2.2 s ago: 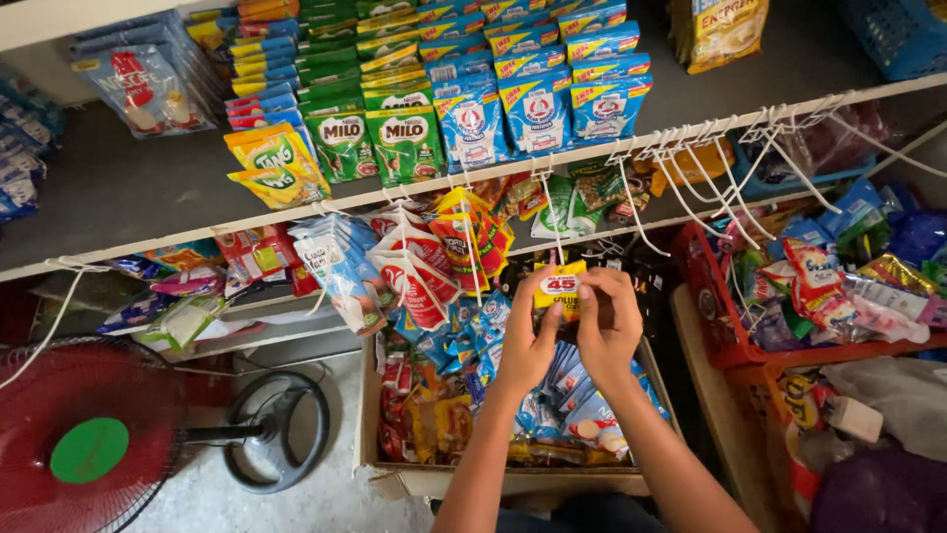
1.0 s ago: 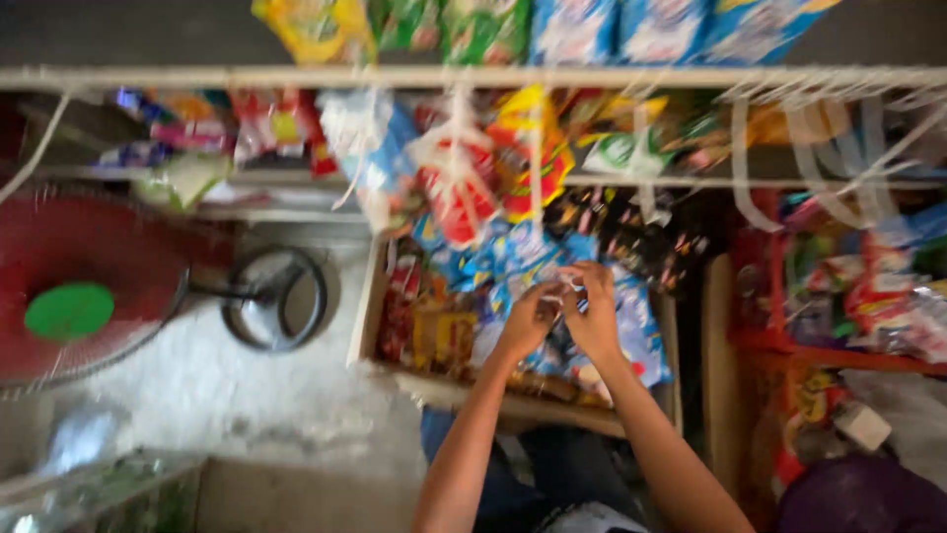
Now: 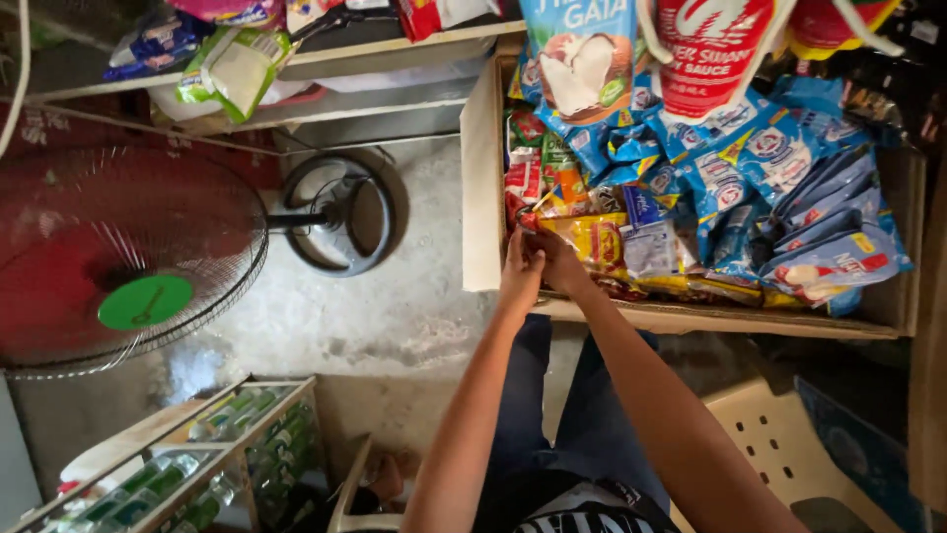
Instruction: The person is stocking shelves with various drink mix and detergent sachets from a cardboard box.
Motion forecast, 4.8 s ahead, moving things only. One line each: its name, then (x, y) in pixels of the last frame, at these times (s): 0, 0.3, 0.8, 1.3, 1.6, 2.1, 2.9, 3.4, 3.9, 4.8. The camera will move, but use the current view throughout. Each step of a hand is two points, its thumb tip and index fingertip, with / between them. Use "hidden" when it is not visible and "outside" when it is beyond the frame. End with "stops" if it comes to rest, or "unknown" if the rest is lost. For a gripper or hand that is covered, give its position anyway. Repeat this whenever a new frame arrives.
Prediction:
red Great Taste coffee sachet: (530, 224) (552, 231) (781, 209) outside outside outside outside stops
red Great Taste coffee sachet: hidden hidden hidden hidden hidden hidden hidden hidden (519, 217) outside
left hand: (542, 250)/(517, 224) (524, 222)/(546, 221) (822, 243)/(809, 172) outside outside outside outside (544, 254)/(537, 228) (530, 246)/(526, 233) outside/(944, 134)
right hand: (529, 258)/(524, 234) (589, 288)/(582, 247) (802, 269)/(871, 206) outside outside outside outside (603, 277)/(584, 249) (536, 222)/(526, 196) outside

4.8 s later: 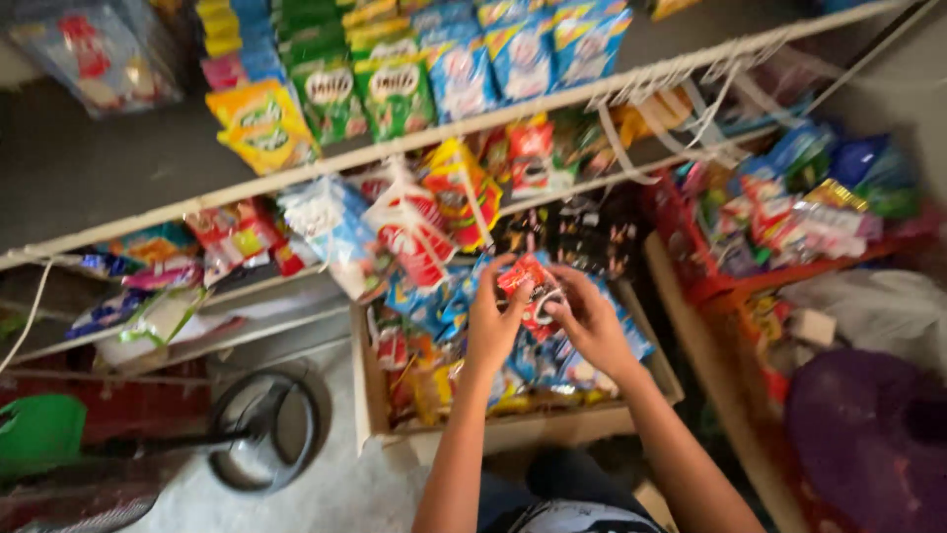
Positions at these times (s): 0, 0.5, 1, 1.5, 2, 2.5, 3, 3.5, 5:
red Great Taste coffee sachet: (531, 290) (581, 229) (581, 227) (573, 214) (549, 173) stops
left hand: (529, 284)/(511, 258) (575, 259)/(548, 233) (575, 256)/(548, 231) (566, 243)/(543, 220) (542, 209)/(520, 198) (478, 395)/(473, 384) (411, 380)/(419, 370) (391, 383)/(409, 382) (407, 271)/(402, 264)
right hand: (549, 306)/(552, 272) (586, 251)/(596, 225) (584, 249)/(595, 221) (580, 239)/(586, 212) (557, 252)/(556, 210) (503, 399)/(485, 385) (412, 394)/(406, 371) (413, 367)/(404, 360) (464, 315)/(463, 295)

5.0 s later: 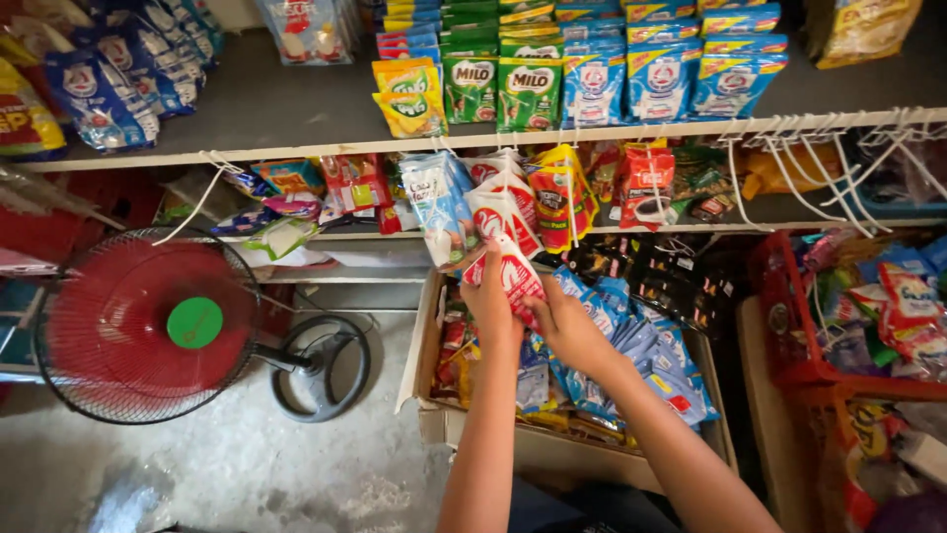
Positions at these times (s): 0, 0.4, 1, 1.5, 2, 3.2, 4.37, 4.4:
red and white Silver Swan pouch: (505, 275) (506, 266) (500, 210) stops
red and white Silver Swan pouch: hidden hidden hidden hidden hidden (501, 289) (536, 249) (536, 249)
left hand: (490, 248)/(487, 241) (496, 234)/(496, 231) (511, 284)/(511, 280) (478, 345)/(484, 336) (479, 339)/(487, 340) (492, 268)/(497, 255) (472, 367)/(474, 354) (472, 365)/(475, 352)
right hand: (528, 300)/(532, 283) (527, 287)/(529, 264) (533, 296)/(537, 291) (481, 361)/(476, 345) (477, 336)/(472, 326) (511, 240)/(525, 227) (486, 396)/(481, 378) (488, 396)/(483, 378)

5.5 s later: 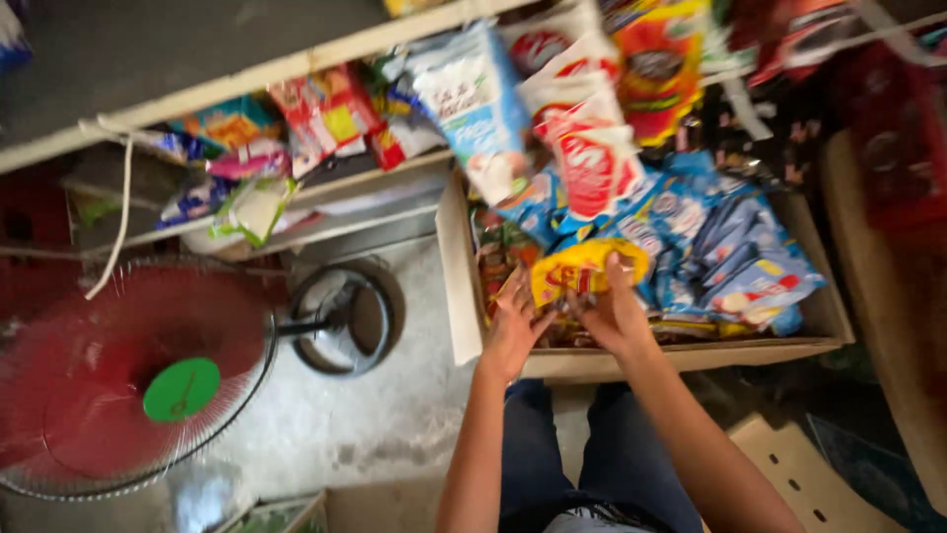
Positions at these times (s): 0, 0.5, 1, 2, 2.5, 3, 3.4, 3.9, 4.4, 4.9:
large yellow sachet with red logo: (587, 272) (716, 236) outside outside outside stops
strip of blue Bear Brand sachets: hidden hidden hidden hidden (681, 211) (660, 241) (683, 277) (743, 255) (653, 247) (652, 292)
left hand: (498, 291)/(522, 268) (667, 235)/(650, 218) outside (830, 178)/(838, 146) (640, 289)/(631, 276) (617, 313)/(616, 301) (607, 281)/(599, 270) (714, 304)/(669, 262) (616, 263)/(587, 233) (685, 308)/(670, 257)
right hand: (615, 258)/(593, 256) (688, 258)/(681, 268) outside (939, 83)/outside (709, 247)/(724, 212) (681, 265)/(686, 237) (749, 271)/(719, 247) (825, 216)/(819, 202) (729, 262)/(727, 234) (651, 323)/(665, 268)

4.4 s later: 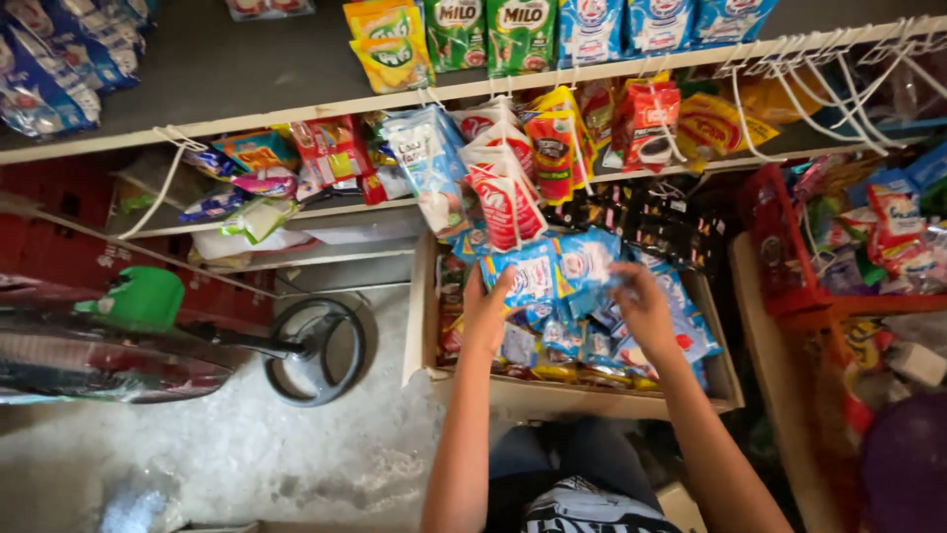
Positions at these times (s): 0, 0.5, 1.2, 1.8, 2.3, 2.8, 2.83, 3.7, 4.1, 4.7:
strip of blue Bear Brand sachets: (550, 271) (523, 282) (500, 256) (514, 255) (546, 285) (549, 280) (549, 277) (569, 256) (572, 236) (593, 246)
left hand: (511, 270)/(499, 251) (523, 276)/(517, 241) (467, 233)/(477, 217) (479, 231)/(484, 220) (533, 251)/(514, 222) (573, 270)/(533, 221) (573, 267)/(530, 218) (584, 276)/(563, 241) (578, 230)/(558, 199) (599, 246)/(575, 215)
right hand: (614, 295)/(612, 271) (531, 318)/(547, 278) (518, 298)/(520, 285) (526, 307)/(533, 300) (572, 264)/(561, 250) (585, 261)/(573, 246) (592, 259)/(574, 245) (608, 258)/(605, 239) (566, 304)/(572, 299) (624, 233)/(610, 203)

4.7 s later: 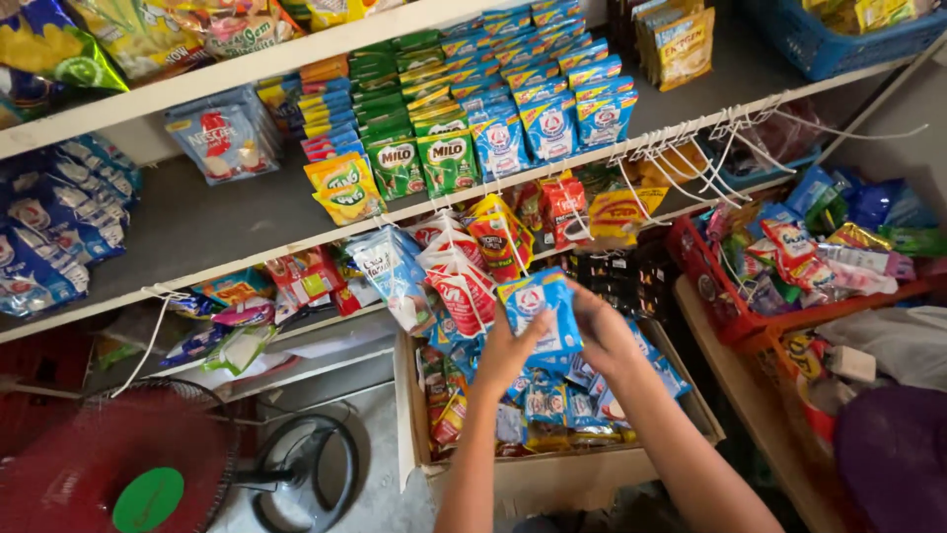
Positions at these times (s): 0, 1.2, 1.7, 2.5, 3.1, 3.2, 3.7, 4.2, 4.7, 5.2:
strip of blue Bear Brand sachets: (542, 315) (647, 145) (561, 164) (519, 147) (508, 142) (508, 147) (514, 149) (510, 147) (498, 153) (494, 142)
left hand: (544, 316)/(521, 291) (525, 158)/(533, 131) (502, 163)/(497, 99) (486, 157)/(453, 72) (507, 152)/(475, 101) (505, 150)/(475, 103) (507, 185)/(481, 100) (506, 178)/(478, 97) (499, 170)/(464, 96) (497, 179)/(458, 95)
right hand: (564, 300)/(548, 277) (626, 168)/(658, 110) (551, 183)/(586, 123) (512, 162)/(534, 109) (506, 172)/(517, 136) (512, 177)/(512, 142) (523, 170)/(539, 136) (520, 172)/(522, 140) (518, 174)/(526, 143) (515, 203)/(491, 152)

